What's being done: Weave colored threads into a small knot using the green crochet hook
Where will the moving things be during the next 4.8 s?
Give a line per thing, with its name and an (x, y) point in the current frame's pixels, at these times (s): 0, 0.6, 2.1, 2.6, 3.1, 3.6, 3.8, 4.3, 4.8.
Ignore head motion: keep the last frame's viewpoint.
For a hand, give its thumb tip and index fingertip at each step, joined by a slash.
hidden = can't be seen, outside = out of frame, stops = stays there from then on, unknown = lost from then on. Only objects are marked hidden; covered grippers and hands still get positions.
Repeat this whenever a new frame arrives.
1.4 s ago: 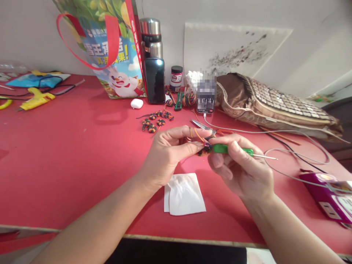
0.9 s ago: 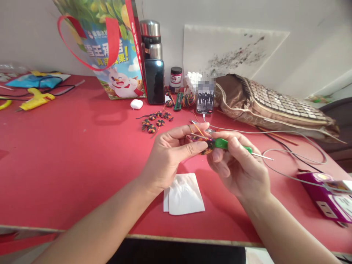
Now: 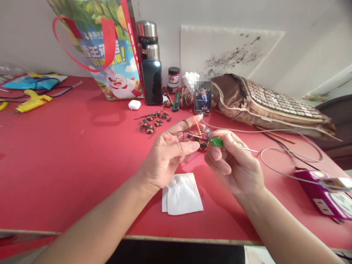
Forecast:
green crochet hook: (222, 143) (222, 142) (220, 143) (219, 154) (219, 142) (217, 143) (216, 143) (226, 143) (221, 142)
multicolored woven thread knot with working strand: (202, 141) (200, 143) (199, 142) (196, 147) (199, 142) (196, 142) stops
left hand: (206, 143)/(204, 119) (203, 139)/(193, 116) (202, 139)/(194, 116) (204, 139)/(197, 116) (202, 139)/(193, 118) (198, 136)/(190, 116) (196, 134)/(189, 114) (197, 135)/(186, 111) (198, 137)/(188, 112)
right hand: (224, 135)/(216, 137) (224, 135)/(211, 135) (221, 134)/(209, 130) (221, 153)/(208, 144) (219, 134)/(210, 131) (216, 139)/(207, 135) (217, 140)/(207, 137) (227, 142)/(216, 134) (223, 135)/(212, 134)

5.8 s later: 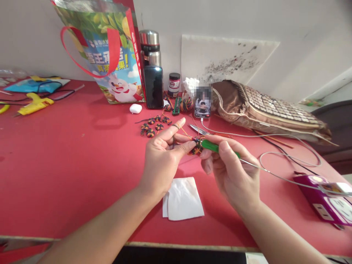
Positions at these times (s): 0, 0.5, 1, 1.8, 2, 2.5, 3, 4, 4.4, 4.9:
green crochet hook: (218, 149) (215, 154) (215, 157) (216, 152) (216, 152) (218, 151) (220, 151) (232, 150) (235, 149) (228, 148)
multicolored woven thread knot with working strand: (197, 146) (197, 146) (198, 148) (194, 147) (194, 147) (193, 145) (191, 143) (189, 143) (190, 145) (197, 148)
left hand: (200, 139)/(188, 118) (200, 140)/(189, 119) (206, 142)/(195, 122) (204, 140)/(192, 122) (203, 140)/(193, 122) (201, 137)/(189, 120) (199, 137)/(188, 120) (197, 140)/(191, 121) (199, 144)/(190, 143) (205, 145)/(197, 125)
right hand: (220, 143)/(208, 138) (216, 153)/(206, 137) (212, 159)/(208, 139) (216, 153)/(207, 139) (216, 154)/(207, 139) (218, 152)/(210, 139) (219, 153)/(211, 140) (232, 147)/(221, 140) (235, 146)/(225, 142) (232, 143)/(219, 138)

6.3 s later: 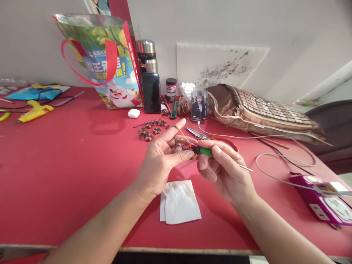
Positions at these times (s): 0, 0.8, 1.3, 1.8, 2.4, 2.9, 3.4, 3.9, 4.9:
green crochet hook: (212, 153) (213, 154) (217, 156) (217, 157) (216, 156) (215, 153) (213, 155) (218, 151) (220, 152)
left hand: (199, 149)/(189, 119) (193, 143)/(179, 118) (199, 147)/(184, 119) (198, 146)/(184, 120) (198, 147)/(183, 123) (195, 146)/(181, 122) (196, 147)/(181, 124) (196, 143)/(183, 123) (178, 127)/(183, 123)
right hand: (212, 146)/(201, 142) (211, 151)/(201, 139) (212, 150)/(200, 144) (211, 151)/(199, 144) (213, 149)/(202, 140) (214, 145)/(203, 139) (212, 149)/(201, 143) (216, 142)/(206, 139) (219, 144)/(209, 140)

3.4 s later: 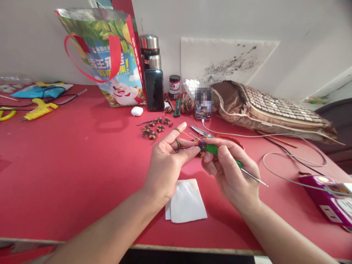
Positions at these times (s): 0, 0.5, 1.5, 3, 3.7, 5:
green crochet hook: (221, 154) (226, 149) (229, 150) (237, 165) (238, 165) (240, 160)
left hand: (203, 145)/(186, 122) (203, 141)/(188, 121) (184, 125)/(189, 121) (190, 128)/(199, 123) (188, 127)/(199, 127) (211, 157)/(217, 147)
right hand: (220, 147)/(208, 141) (224, 140)/(214, 137) (228, 142)/(217, 139) (207, 158)/(216, 159) (207, 159)/(216, 159) (213, 154)/(219, 153)

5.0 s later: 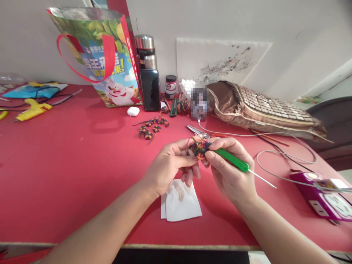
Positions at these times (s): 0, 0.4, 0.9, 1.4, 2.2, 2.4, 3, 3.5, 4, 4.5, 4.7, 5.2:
green crochet hook: (231, 159) (229, 160) (230, 159) (228, 166) (216, 166) (213, 160) (213, 163) (216, 157) (215, 160) (213, 153) (214, 152) (223, 157)
multicolored woven thread knot with working strand: (200, 149) (198, 148) (199, 147) (203, 146) (198, 149) (196, 148) (194, 146) (196, 146) (197, 148) (195, 146) (196, 149) (204, 163)
left hand: (205, 157)/(211, 147) (198, 144)/(197, 134) (199, 146)/(195, 128) (204, 146)/(196, 128) (204, 147)/(194, 128) (200, 144)/(192, 128) (199, 144)/(193, 126) (198, 143)/(194, 127) (205, 147)/(195, 125) (202, 148)/(193, 124) (201, 149)/(195, 125) (209, 159)/(211, 140)
right hand: (206, 154)/(212, 152) (204, 155)/(210, 152) (204, 153)/(210, 151) (203, 155)/(207, 155) (201, 161)/(198, 146) (208, 160)/(199, 145) (203, 158)/(200, 145) (211, 152)/(205, 145) (205, 157)/(203, 144) (214, 147)/(204, 145) (220, 138)/(204, 144) (225, 131)/(214, 156)

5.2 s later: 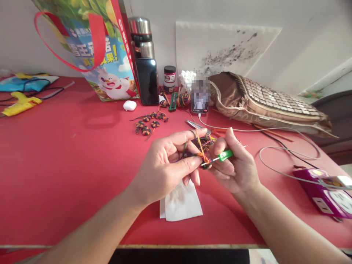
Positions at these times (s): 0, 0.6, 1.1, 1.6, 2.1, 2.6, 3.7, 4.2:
green crochet hook: (227, 155) (231, 152) (231, 152) (228, 156) (238, 153) (246, 154) (236, 162) (244, 192)
multicolored woven thread knot with working strand: (206, 162) (200, 156) (198, 157) (197, 160) (200, 163) (197, 160) (196, 160) (202, 168)
left hand: (212, 158)/(214, 136) (201, 157)/(199, 122) (202, 159)/(201, 122) (205, 160)/(203, 125) (204, 163)/(213, 131) (200, 165)/(208, 126) (203, 157)/(200, 116) (213, 171)/(210, 129)
right hand: (229, 127)/(216, 154) (241, 124)/(218, 149) (244, 124)/(218, 150) (225, 151)/(214, 153) (232, 146)/(221, 153) (235, 148)/(224, 152) (227, 157)/(212, 147) (221, 183)/(198, 150)

